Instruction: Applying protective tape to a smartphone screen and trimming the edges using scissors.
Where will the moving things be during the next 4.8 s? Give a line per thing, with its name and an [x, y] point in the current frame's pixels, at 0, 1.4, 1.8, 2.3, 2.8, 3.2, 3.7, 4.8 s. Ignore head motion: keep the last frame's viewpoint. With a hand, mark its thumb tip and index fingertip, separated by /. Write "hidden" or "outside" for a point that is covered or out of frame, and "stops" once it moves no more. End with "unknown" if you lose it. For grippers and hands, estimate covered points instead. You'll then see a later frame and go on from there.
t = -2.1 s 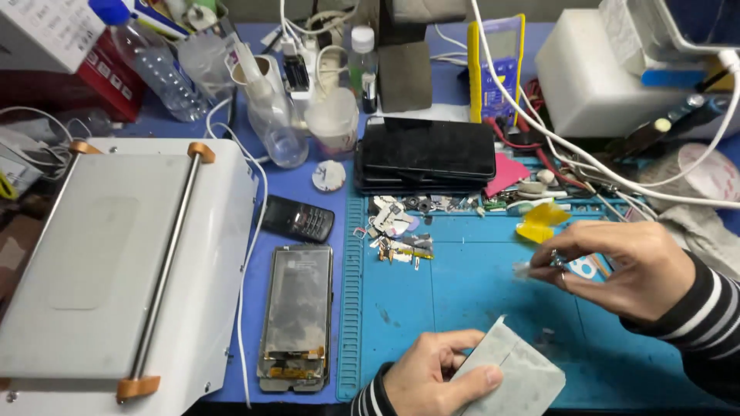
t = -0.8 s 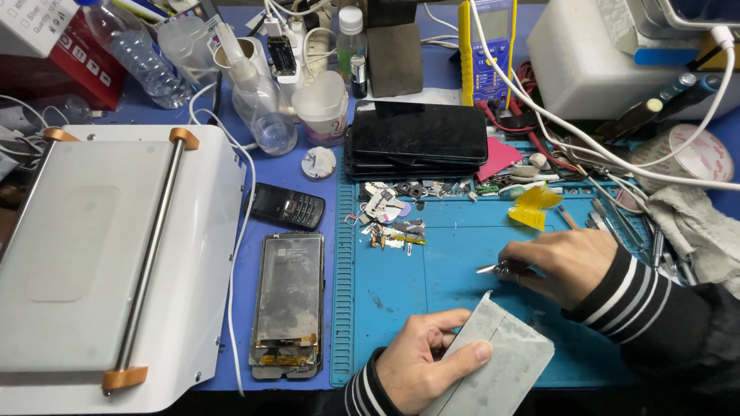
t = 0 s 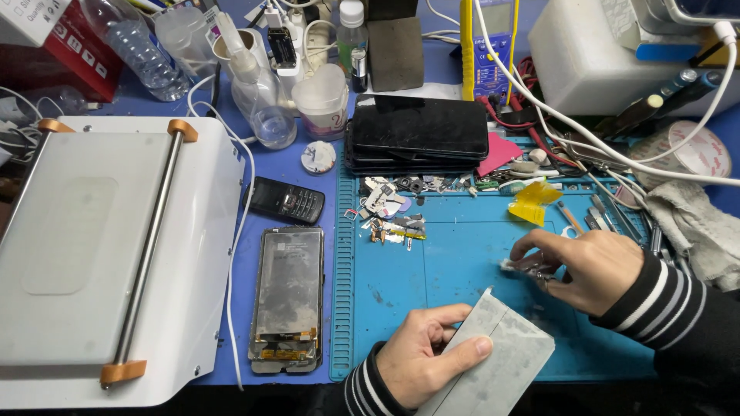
tape-covered smartphone screen: [490, 363] [472, 370] [477, 377] [475, 382] [473, 389] [473, 392] stops
small metal scissors: [536, 269] [583, 297] [532, 324] [530, 326] [532, 329] [539, 327] [550, 314] [535, 337]
left hand: [483, 346]/[497, 329] [479, 337]/[491, 313] [484, 348]/[496, 314] [486, 355]/[498, 320] [487, 356]/[496, 328] [487, 359]/[501, 336] [486, 359]/[500, 334] [486, 363]/[499, 341]
right hand: [547, 288]/[520, 254] [586, 361]/[563, 294] [542, 384]/[551, 314] [539, 387]/[551, 315] [550, 392]/[565, 320] [563, 369]/[575, 317] [566, 386]/[577, 309] [562, 411]/[562, 327]

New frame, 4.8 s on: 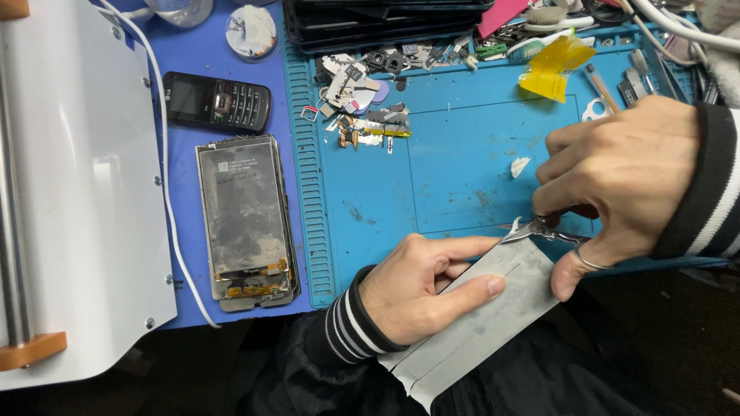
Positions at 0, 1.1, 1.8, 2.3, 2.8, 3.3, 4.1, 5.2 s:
tape-covered smartphone screen: [472, 320] [456, 281] [461, 296] stops
small metal scissors: [546, 232] [562, 174] [563, 272] [560, 218] [548, 217] [543, 196] [668, 168] [628, 212]
small white tape scrap: [520, 166] [536, 172] [546, 307] [514, 263] [538, 267] [566, 272] [437, 245] hidden
left hand: [493, 286]/[508, 252] [443, 246]/[392, 160] [499, 269]/[494, 245] [483, 238]/[488, 197] [517, 247]/[541, 228] [496, 231]/[491, 230] [424, 235]/[409, 213] [475, 303]/[505, 284]
right hand: [569, 309]/[581, 218] [556, 172]/[525, 139] [540, 268]/[536, 249] [577, 192]/[594, 169] [563, 185]/[578, 178] [548, 204]/[581, 169] [667, 205]/[652, 119] [514, 283]/[504, 245]

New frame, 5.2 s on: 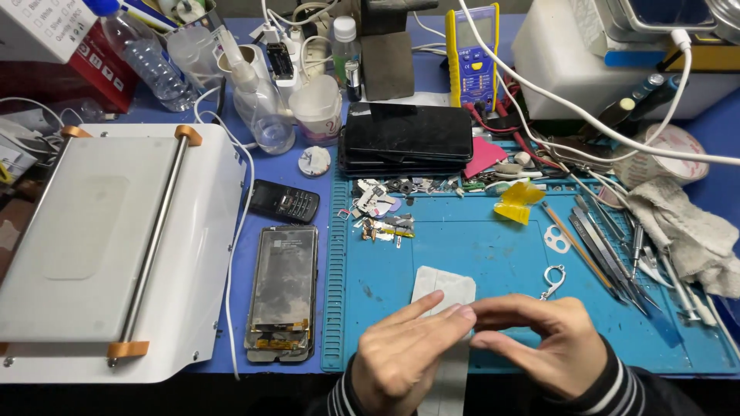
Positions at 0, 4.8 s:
right hand: [485, 343]/[474, 311] [398, 340]/[405, 328]

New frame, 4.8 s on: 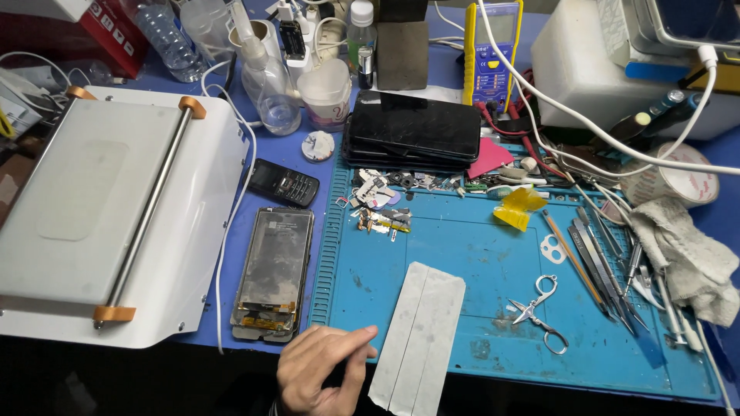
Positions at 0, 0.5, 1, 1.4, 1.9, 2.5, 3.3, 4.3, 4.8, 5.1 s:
tape-covered smartphone screen: [419, 339] [419, 339] [422, 338] [440, 329] [489, 374] [471, 354] [454, 339] [441, 312] [449, 307] [448, 313]
small metal scissors: [536, 313] [536, 313] [536, 313] [536, 313] [536, 313] [536, 313] [536, 313] [534, 314] [526, 326] [534, 298]

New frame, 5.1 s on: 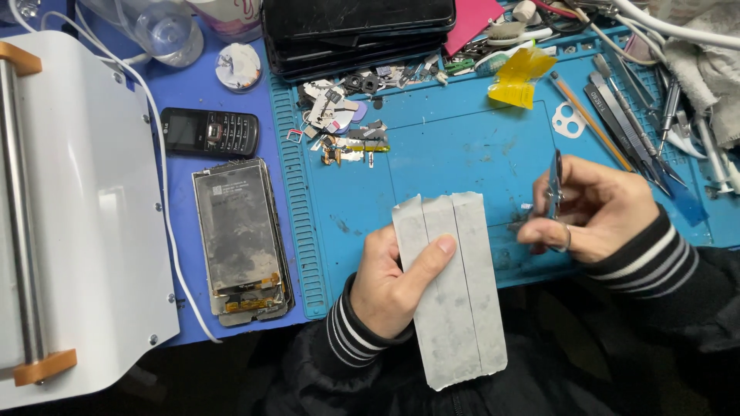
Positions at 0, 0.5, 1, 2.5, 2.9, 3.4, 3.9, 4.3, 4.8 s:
tape-covered smartphone screen: [451, 290] [453, 293] [448, 296] [452, 291] [449, 297] [454, 305] stops
small metal scissors: [555, 199] [531, 183] [544, 239] [504, 225] [509, 229] [531, 227] [531, 237] [522, 236] [519, 236]
left hand: [445, 246]/[456, 248] [450, 254]/[460, 254] [441, 251]/[452, 253] [448, 253]/[464, 247] [451, 257]/[459, 263] [457, 267]/[467, 265] [457, 270]/[460, 276] [454, 268]/[466, 261] [457, 270]/[455, 280]
right hand: [526, 236]/[541, 206] [486, 214]/[510, 193] [530, 286]/[533, 241] [500, 228]/[525, 217] [514, 240]/[529, 224] [551, 233]/[560, 218] [538, 259]/[564, 240] [536, 240]/[552, 228] [538, 238]/[552, 224]

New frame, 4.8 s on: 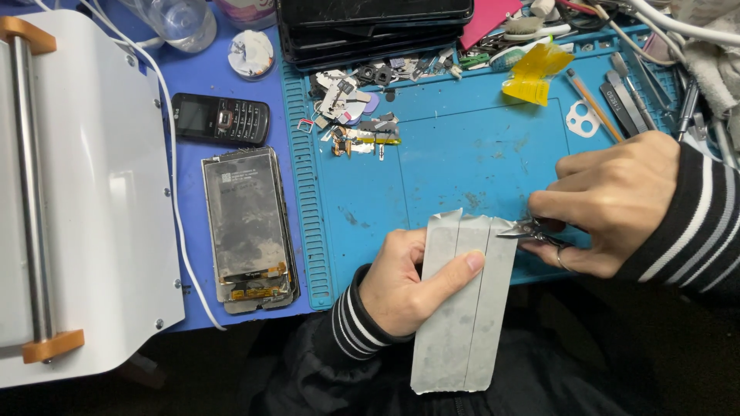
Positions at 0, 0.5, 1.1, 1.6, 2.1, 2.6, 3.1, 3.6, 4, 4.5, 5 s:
left hand: [471, 264]/[467, 274] [468, 263]/[474, 260] [470, 264]/[479, 260] [470, 264]/[476, 262] [472, 262]/[480, 255] [476, 267]/[467, 278] [479, 268]/[475, 276] [478, 268]/[476, 271] [481, 269]/[477, 275] [486, 270]/[482, 269] [486, 268]/[473, 275]
right hand: [550, 235]/[564, 221] [546, 231]/[565, 215] [544, 231]/[561, 219] [542, 230]/[561, 217] [558, 221]/[567, 214] [550, 243]/[577, 222] [545, 244]/[558, 221] [549, 226]/[560, 216] [556, 226]/[558, 213] [551, 231]/[549, 218] [552, 213]/[544, 204]

